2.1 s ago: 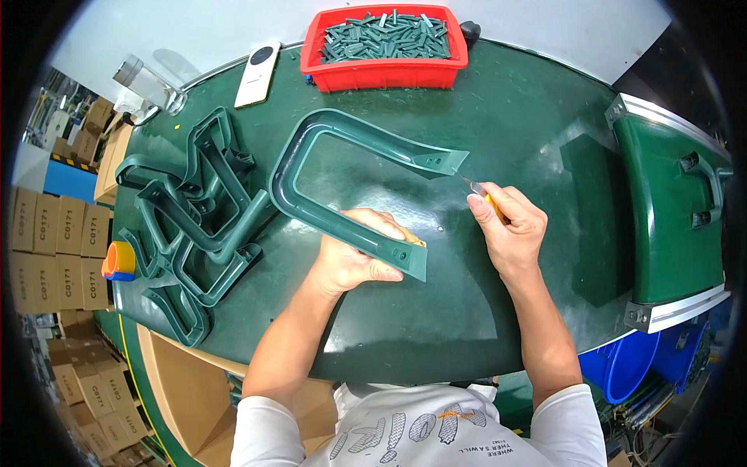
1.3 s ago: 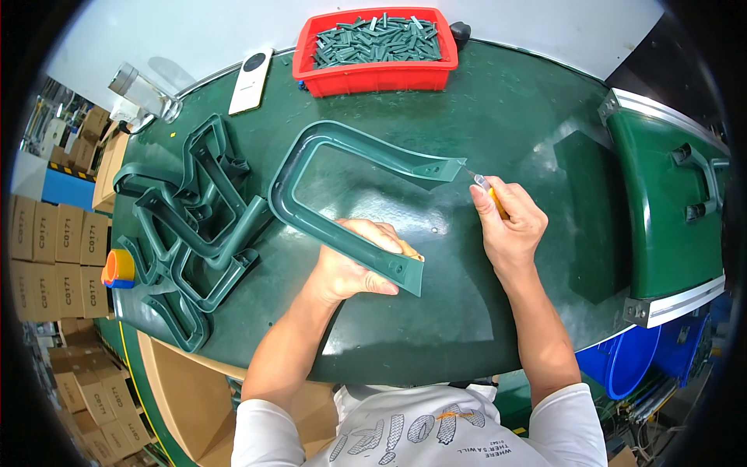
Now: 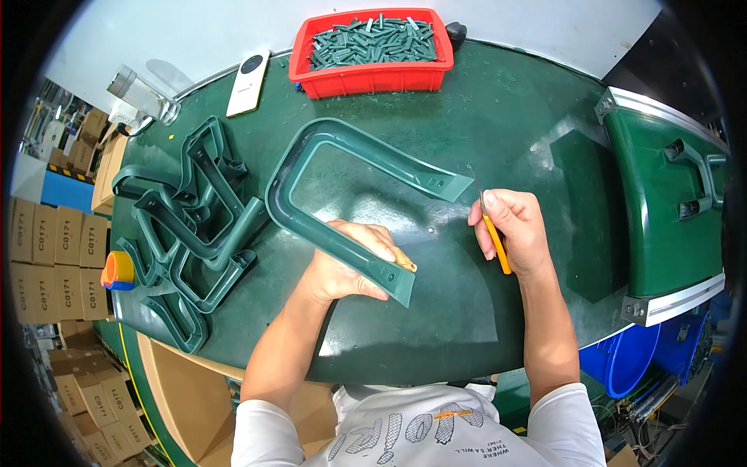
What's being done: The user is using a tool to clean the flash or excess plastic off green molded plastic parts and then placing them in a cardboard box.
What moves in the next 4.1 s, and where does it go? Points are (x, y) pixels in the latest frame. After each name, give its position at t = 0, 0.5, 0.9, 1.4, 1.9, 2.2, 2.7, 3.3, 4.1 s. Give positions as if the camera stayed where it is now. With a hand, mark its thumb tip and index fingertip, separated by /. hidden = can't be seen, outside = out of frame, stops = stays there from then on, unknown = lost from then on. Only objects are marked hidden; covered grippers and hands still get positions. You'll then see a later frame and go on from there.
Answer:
yellow-handled trimming knife: (494, 236) (492, 238) (484, 254) (503, 217) (463, 215) (486, 225) (498, 207) (498, 210) (477, 230)
green U-shaped plastic handle: (350, 203) (352, 203) (335, 180) (308, 182) (248, 233) (138, 376) (291, 401) (299, 400) (260, 417)
left hand: (387, 310)/(388, 259) (385, 307)/(388, 257) (381, 250)/(371, 220) (302, 235)/(329, 191) (259, 277)/(291, 230) (212, 385)/(190, 359) (282, 405)/(284, 407) (314, 391)/(316, 403) (205, 211)/(197, 216)
right hand: (488, 193)/(476, 226) (489, 195)/(474, 229) (482, 228)/(476, 255) (512, 166)/(490, 189) (453, 203)/(441, 196) (470, 195)/(457, 188) (483, 177)/(470, 169) (485, 184)/(473, 174) (460, 202)/(452, 194)

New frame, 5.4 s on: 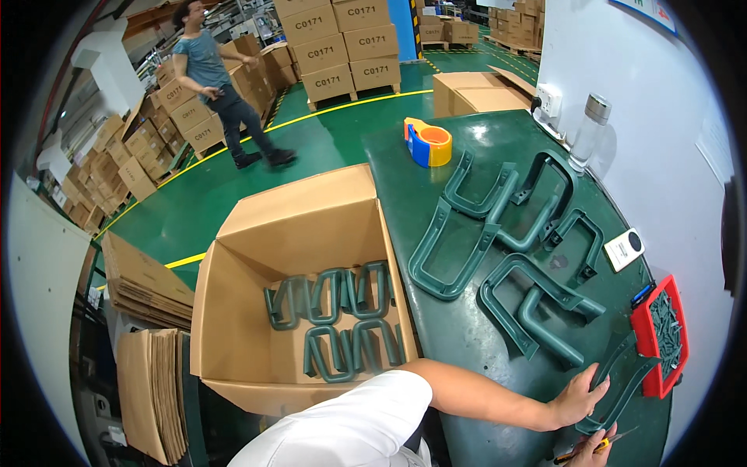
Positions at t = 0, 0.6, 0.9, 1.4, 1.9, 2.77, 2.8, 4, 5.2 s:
yellow-handled trimming knife: (601, 445) (609, 433) (558, 460) (539, 461) (595, 437) (572, 443) (572, 443) (565, 459) (581, 453)
green U-shaped plastic handle: (616, 383) (625, 383) (617, 427) (605, 375) (597, 395) (605, 371) (605, 372) (598, 367) (590, 391)
left hand: (609, 381)/(606, 379) (604, 404)/(605, 376) (574, 445)/(599, 415) (598, 381)/(593, 376) (599, 380)/(602, 382) (574, 422)/(586, 406) (573, 422)/(586, 407) (556, 430)/(580, 410) (546, 445)/(570, 429)
right hand: (599, 431)/(596, 431) (605, 418)/(608, 412) (588, 432)/(591, 430) (573, 440)/(564, 442) (603, 420)/(601, 421) (571, 440)/(573, 444) (570, 440)/(572, 445) (564, 450)/(562, 453) (579, 449)/(579, 449)

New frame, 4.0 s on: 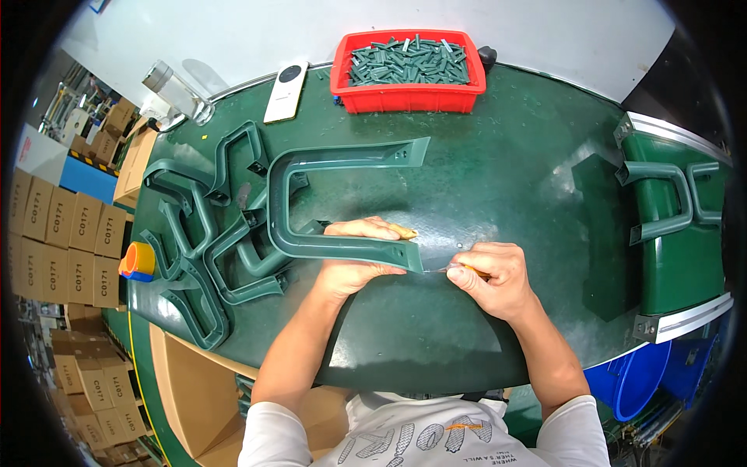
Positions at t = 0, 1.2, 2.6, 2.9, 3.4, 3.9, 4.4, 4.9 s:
yellow-handled trimming knife: (467, 270) (472, 246) (469, 255) (468, 253) (482, 237) (494, 222) stops
green U-shaped plastic handle: (341, 204) (370, 223) (353, 209) (354, 209) (357, 210) (377, 220) stops
left hand: (404, 280)/(396, 238) (417, 300)/(416, 260) (408, 268)/(399, 234) (408, 269)/(399, 234) (409, 270)/(402, 238) (418, 304)/(418, 260) (415, 310)/(416, 265) (412, 313)/(416, 272)
right hand: (447, 273)/(457, 269) (459, 251)/(466, 246) (456, 263)/(464, 250) (456, 262)/(466, 249) unknown

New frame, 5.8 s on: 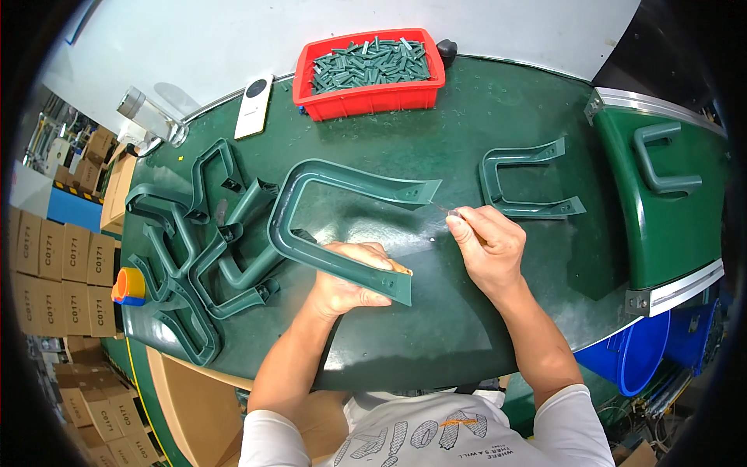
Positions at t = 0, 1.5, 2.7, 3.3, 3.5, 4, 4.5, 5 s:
yellow-handled trimming knife: (465, 222) (474, 230) (486, 260) (397, 269) stops
left hand: (389, 308)/(389, 268) (391, 309)/(391, 273) (330, 286)/(349, 246) (337, 268)/(364, 250) (336, 266)/(363, 249) (337, 266)/(365, 250) (342, 265)/(364, 251) (347, 264)/(368, 252)
right hand: (451, 219)/(457, 210) (463, 232)/(464, 252) (467, 227)/(459, 229) (423, 287)/(406, 272) (419, 285)/(404, 272) (422, 287)/(406, 271) (426, 289)/(407, 269) (435, 295)/(415, 266)

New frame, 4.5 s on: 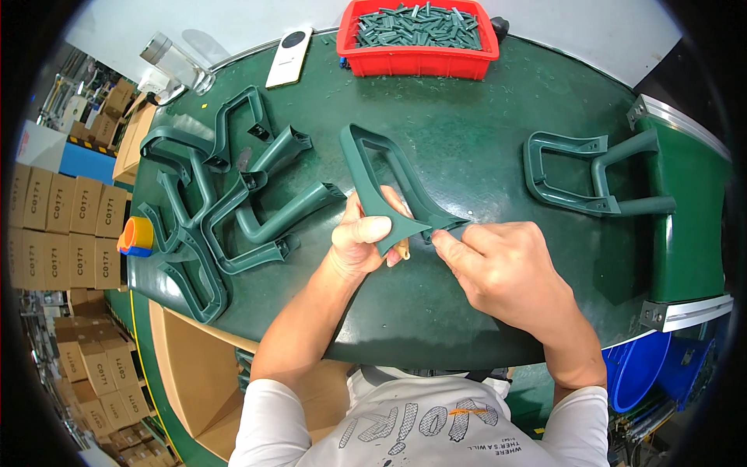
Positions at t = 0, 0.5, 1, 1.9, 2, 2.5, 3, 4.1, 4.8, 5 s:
yellow-handled trimming knife: (435, 236) (437, 235) (454, 234) (551, 229) (551, 226) (557, 222) (556, 221) (572, 203) (536, 251) (473, 230)
green U-shaped plastic handle: (393, 189) (393, 191) (393, 188) (276, 418) (293, 419) (305, 411) (319, 415) (256, 399) hidden hidden
green U-shaped plastic handle: (566, 174) (566, 174) (566, 174) (566, 174) (566, 174) (566, 174) (566, 174) (563, 174) (412, 237) (404, 178)
left hand: (378, 226)/(401, 214) (383, 225)/(406, 216) (384, 228)/(403, 218) (296, 414)/(297, 421) (311, 416)/(312, 423) (310, 428)/(307, 425) (306, 423)/(306, 423) (232, 391)/(227, 385) (382, 188)/(387, 191) (353, 173)/(359, 163)
right hand: (464, 263)/(448, 239) (471, 270)/(456, 237) (485, 248)/(476, 230) (537, 189)/(533, 165) (538, 188)/(535, 164) (544, 183)/(541, 162) (542, 183)/(538, 160) (551, 205)/(569, 174) (453, 291)/(457, 258) (448, 227)/(463, 181)

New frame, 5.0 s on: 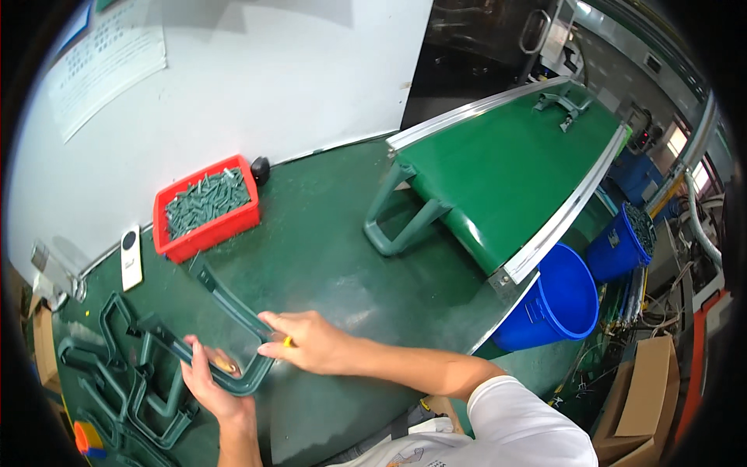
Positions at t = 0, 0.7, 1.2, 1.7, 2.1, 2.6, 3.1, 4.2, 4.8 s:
yellow-handled trimming knife: (286, 341) (273, 327) (281, 365) (252, 323) (279, 342) (278, 311) (273, 332) (285, 309) (298, 338)
green U-shaped plastic handle: (219, 333) (178, 328) (162, 331) (211, 332) (225, 368) (234, 381) (241, 381) (246, 382) (224, 328)
left hand: (192, 343)/(194, 334) (215, 348)/(192, 342) (184, 341)/(176, 340) (176, 356)/(186, 329) (206, 330)/(213, 321) (218, 344)/(223, 325) (240, 354)/(227, 332) (238, 362)/(227, 342) (208, 328)/(191, 321)
right hand: (266, 349)/(262, 313) (241, 309)/(243, 303) (241, 351)/(246, 346) (234, 317)/(246, 323) (252, 347)/(259, 356) (268, 325)/(262, 316) (269, 336)/(276, 330) (275, 314)/(282, 318) (276, 341)/(272, 335)

